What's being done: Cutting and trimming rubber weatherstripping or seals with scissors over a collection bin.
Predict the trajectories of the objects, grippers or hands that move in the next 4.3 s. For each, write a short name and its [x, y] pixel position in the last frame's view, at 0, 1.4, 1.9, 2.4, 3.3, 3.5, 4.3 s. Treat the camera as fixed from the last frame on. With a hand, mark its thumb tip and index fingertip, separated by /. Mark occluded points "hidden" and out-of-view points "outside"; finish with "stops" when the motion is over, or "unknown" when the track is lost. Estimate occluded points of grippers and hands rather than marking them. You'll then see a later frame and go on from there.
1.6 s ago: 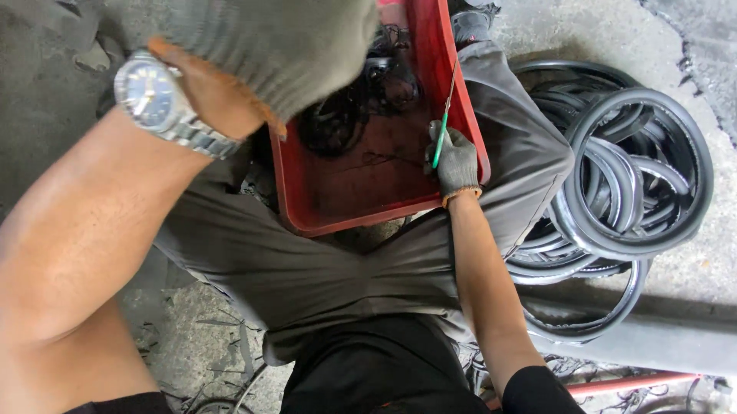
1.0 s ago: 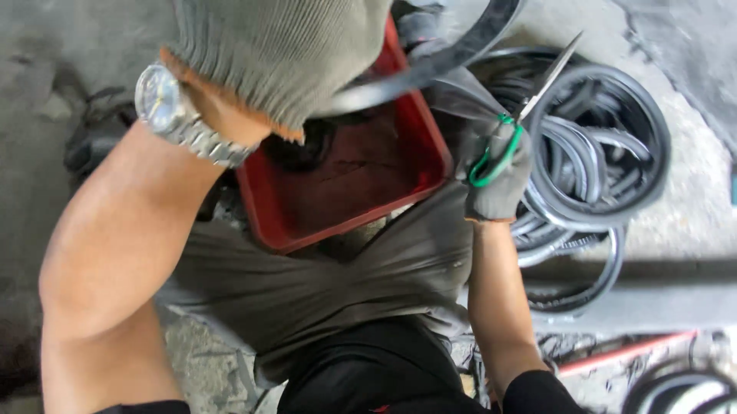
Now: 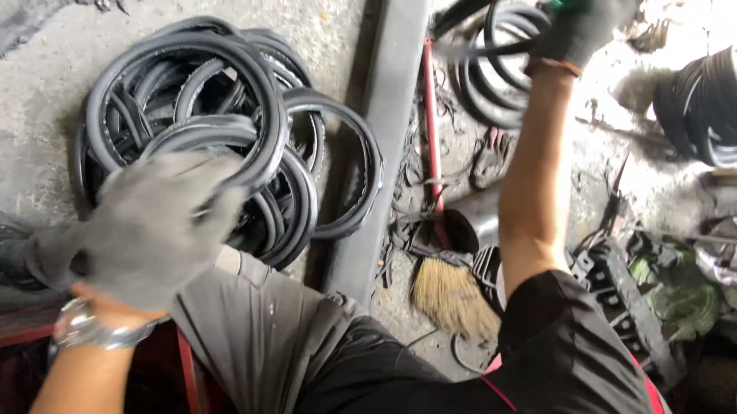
green-handled scissors: hidden [225, 116] hidden hidden [12, 363] [42, 361] [30, 392]
black rubber ring seal: hidden [176, 114] [57, 231] outside outside outside outside
left hand: [243, 187]/[233, 163] [75, 314]/[70, 299] outside outside outside outside outside

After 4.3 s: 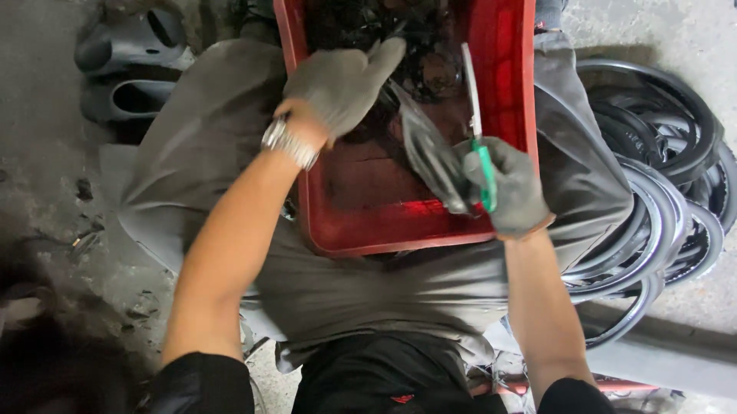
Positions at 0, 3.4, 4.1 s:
green-handled scissors: [478, 138] [503, 77] [539, 53]
black rubber ring seal: [426, 144] [432, 116] [462, 81]
right hand: [469, 157]/[461, 154] [514, 53]/[475, 43] [540, 16]/[518, 19]

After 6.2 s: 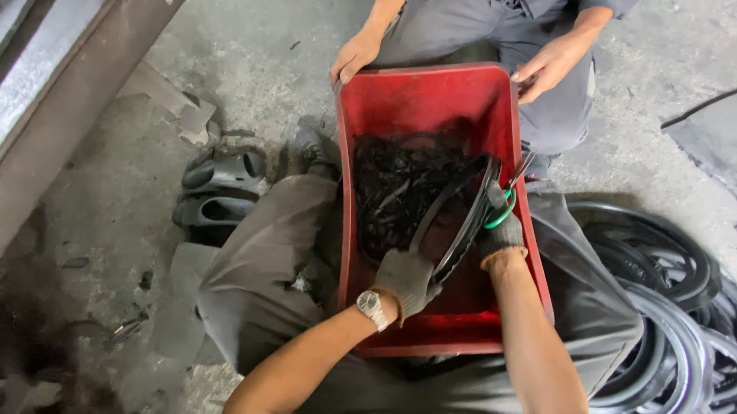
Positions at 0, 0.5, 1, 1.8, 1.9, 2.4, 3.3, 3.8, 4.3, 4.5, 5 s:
green-handled scissors: [508, 193] [507, 190] [462, 221] [493, 203] [494, 201] [492, 190] [518, 164] [525, 164] [516, 151] [509, 151] [486, 192]
black rubber ring seal: [457, 221] [457, 214] [456, 200] [465, 209] [465, 206] [459, 221] [474, 215] [475, 211] [476, 189] [471, 187] [467, 194]
left hand: [439, 294]/[416, 286] [436, 285]/[416, 292] [441, 271]/[419, 276] [434, 296]/[410, 300] [429, 302]/[403, 308] [421, 322]/[392, 329] [398, 278]/[387, 301] [412, 261]/[391, 252] [469, 252]/[455, 222] [463, 244]/[458, 231] [458, 244]/[449, 246]
right hand: [497, 187]/[479, 191] [497, 183]/[482, 186] [449, 221]/[442, 224] [473, 202]/[472, 210] [475, 200]/[474, 207] [479, 188]/[470, 203] [503, 168]/[498, 170] [511, 155]/[506, 159] [508, 144]/[497, 150] [501, 145]/[490, 158] [476, 186]/[464, 207]

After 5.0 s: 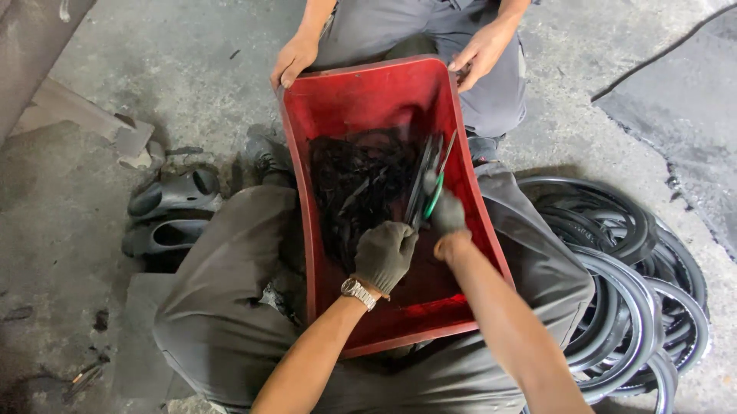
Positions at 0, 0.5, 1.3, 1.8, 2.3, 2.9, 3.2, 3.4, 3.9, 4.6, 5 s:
green-handled scissors: [440, 182] [453, 199] [462, 188] [460, 188] [471, 183] [470, 173] [474, 169] [469, 167] [466, 163] stops
black rubber ring seal: [421, 186] [428, 197] [436, 185] [430, 195] [433, 205] [429, 201] [429, 199] [426, 196] [428, 189] stops
left hand: [417, 235]/[409, 239] [418, 252]/[415, 237] [429, 240]/[425, 223] [417, 256]/[408, 256] [363, 309]/[353, 300] [409, 273]/[393, 286] [364, 315]/[356, 316] [370, 281]/[361, 273] [416, 242]/[397, 255] [414, 246]/[392, 255] [384, 275]/[380, 274]
right hand: [430, 177]/[422, 199] [439, 195]/[430, 202] [451, 184]/[437, 188] [454, 182]/[442, 196] [463, 166]/[456, 176] [465, 156]/[453, 161] [468, 153]/[459, 159] [464, 149]/[457, 157] [462, 144]/[452, 152] [459, 143]/[452, 152] [468, 154]/[453, 163]

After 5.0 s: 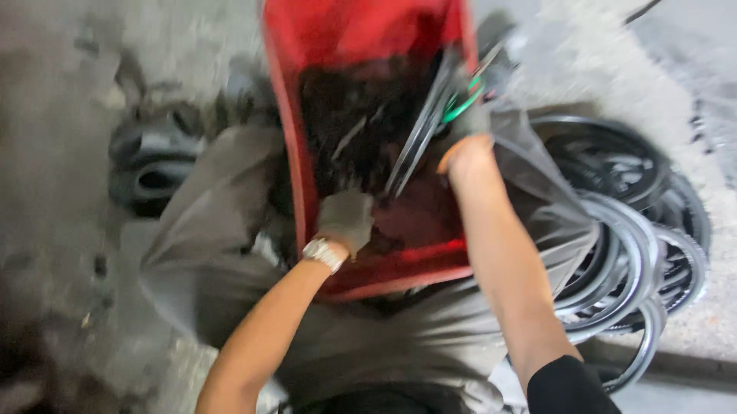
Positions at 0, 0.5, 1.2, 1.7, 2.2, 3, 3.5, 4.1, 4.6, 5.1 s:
green-handled scissors: [472, 86] [446, 101] [437, 121] [449, 115] [458, 133] [559, 205] [652, 160] outside outside [663, 187]
black rubber ring seal: [424, 121] [412, 134] [396, 168] [412, 175] [421, 207] [517, 203] [562, 160] [636, 100] [501, 166] [535, 137]
thin black rubber strip: hidden hidden hidden hidden hidden hidden hidden [355, 61] [373, 87] [396, 119]
left hand: [376, 215]/[371, 214] [411, 197]/[398, 197] [398, 147]/[402, 173] [401, 131]/[422, 145] [419, 160]/[430, 166] [368, 167]/[374, 157] [344, 188]/[342, 187] [374, 178]/[368, 158] [416, 145]/[433, 134] [419, 88]/[430, 96]
right hand: [470, 78]/[452, 90] [449, 92]/[420, 106] [419, 112]/[408, 143] [435, 124]/[445, 135] [440, 163]/[462, 162] [507, 240]/[528, 217] [577, 163]/[608, 156] [642, 207]/[657, 158] [677, 216]/[655, 199] [661, 201]/[612, 188]

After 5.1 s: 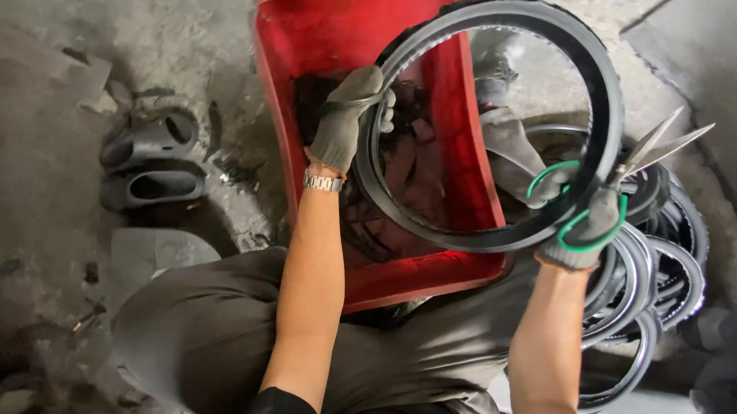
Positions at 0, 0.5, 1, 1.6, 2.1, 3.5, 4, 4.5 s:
green-handled scissors: [613, 178] [617, 146] [561, 119] [555, 153] [539, 173] outside outside [555, 157]
black rubber ring seal: [489, 127] [469, 147] [442, 135] [437, 162] [425, 151] [634, 109] outside [503, 132]
thin black rubber strip: [349, 106] [336, 116] [442, 160] [462, 188] [385, 211] [312, 171] hidden hidden
left hand: [370, 73]/[384, 81] [418, 90]/[416, 64] [425, 113]/[415, 101] [485, 114]/[489, 109] [449, 126]/[445, 124] [325, 200]/[320, 195] [314, 204]/[310, 198] [319, 189]/[314, 185]
right hand: [609, 194]/[566, 178] [592, 178]/[555, 145] [520, 131]/[507, 152] [561, 162]/[529, 162] [511, 193]/[504, 190] outside/[716, 190] outside [535, 202]/[522, 192]

